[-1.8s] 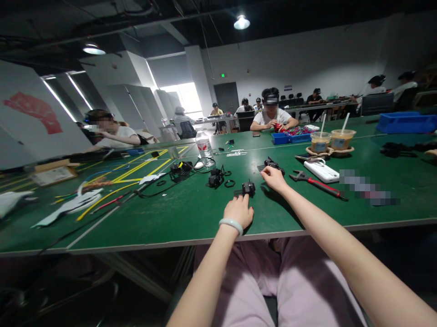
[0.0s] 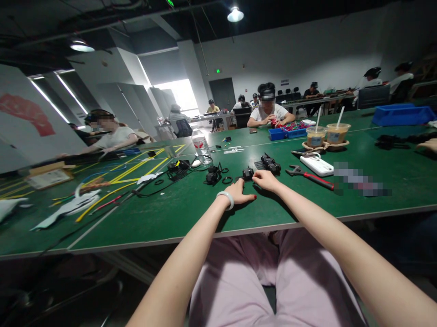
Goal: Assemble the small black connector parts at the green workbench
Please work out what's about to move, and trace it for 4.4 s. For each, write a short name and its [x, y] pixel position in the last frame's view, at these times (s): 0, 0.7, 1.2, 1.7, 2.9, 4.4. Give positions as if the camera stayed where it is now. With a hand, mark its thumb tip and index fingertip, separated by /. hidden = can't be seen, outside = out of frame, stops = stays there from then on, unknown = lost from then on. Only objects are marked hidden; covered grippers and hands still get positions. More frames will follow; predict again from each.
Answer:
small round black connector: [248, 174] [250, 163] stops
left hand: [256, 198]/[244, 184] [252, 175]/[248, 173] [251, 176]/[248, 173] [249, 177]/[246, 172] [252, 177]/[250, 173] [200, 170]/[202, 164]
right hand: [255, 178]/[254, 180] [253, 179]/[252, 180] [253, 181]/[249, 178] [253, 183]/[247, 177] [253, 182]/[251, 181] [238, 191]/[235, 187]

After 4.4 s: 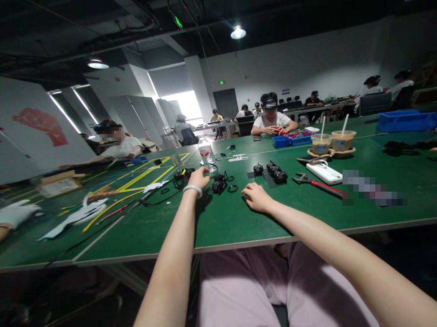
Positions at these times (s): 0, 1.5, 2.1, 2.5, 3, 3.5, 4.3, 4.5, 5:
black connector housing: [218, 185] [220, 187] [227, 189] [236, 190] [243, 188] [243, 189] [245, 187] stops
black sealing ring: [233, 188] [233, 188] [237, 190] [247, 190] [252, 187] [252, 187] hidden hidden hidden
left hand: [208, 177]/[209, 172] [223, 194]/[222, 180] [230, 196]/[228, 182] [239, 198]/[239, 182] [245, 196]/[244, 181] [246, 196]/[244, 180] stops
right hand: [246, 198]/[243, 195] [246, 200]/[241, 193] [238, 195]/[237, 188] [250, 192]/[250, 182] [254, 191]/[253, 183] [254, 192]/[254, 183] [255, 192]/[248, 183] stops

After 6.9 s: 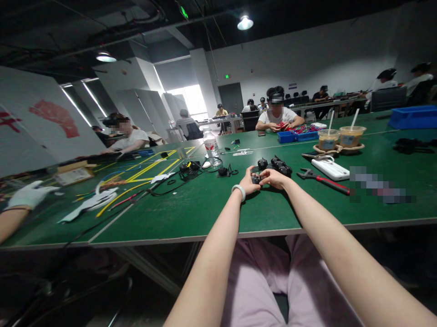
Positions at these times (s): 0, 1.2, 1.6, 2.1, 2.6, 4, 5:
right hand: [262, 185]/[260, 176] [262, 184]/[260, 175] [261, 183]/[260, 176] [261, 181]/[260, 177] [260, 179]/[260, 176] [259, 175]/[260, 177] [260, 179]/[259, 174]

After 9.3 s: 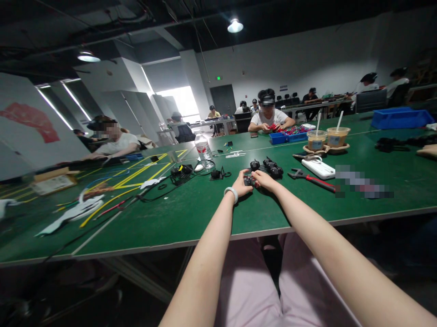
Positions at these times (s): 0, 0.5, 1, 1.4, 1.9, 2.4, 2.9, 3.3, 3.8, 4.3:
right hand: [252, 173]/[252, 178] [254, 186]/[250, 176] [253, 186]/[250, 177] [252, 185]/[249, 176] [252, 185]/[249, 176] [252, 184]/[249, 176] [252, 183]/[249, 177] [251, 181]/[249, 178] [252, 179]/[250, 176] [256, 184]/[250, 176]

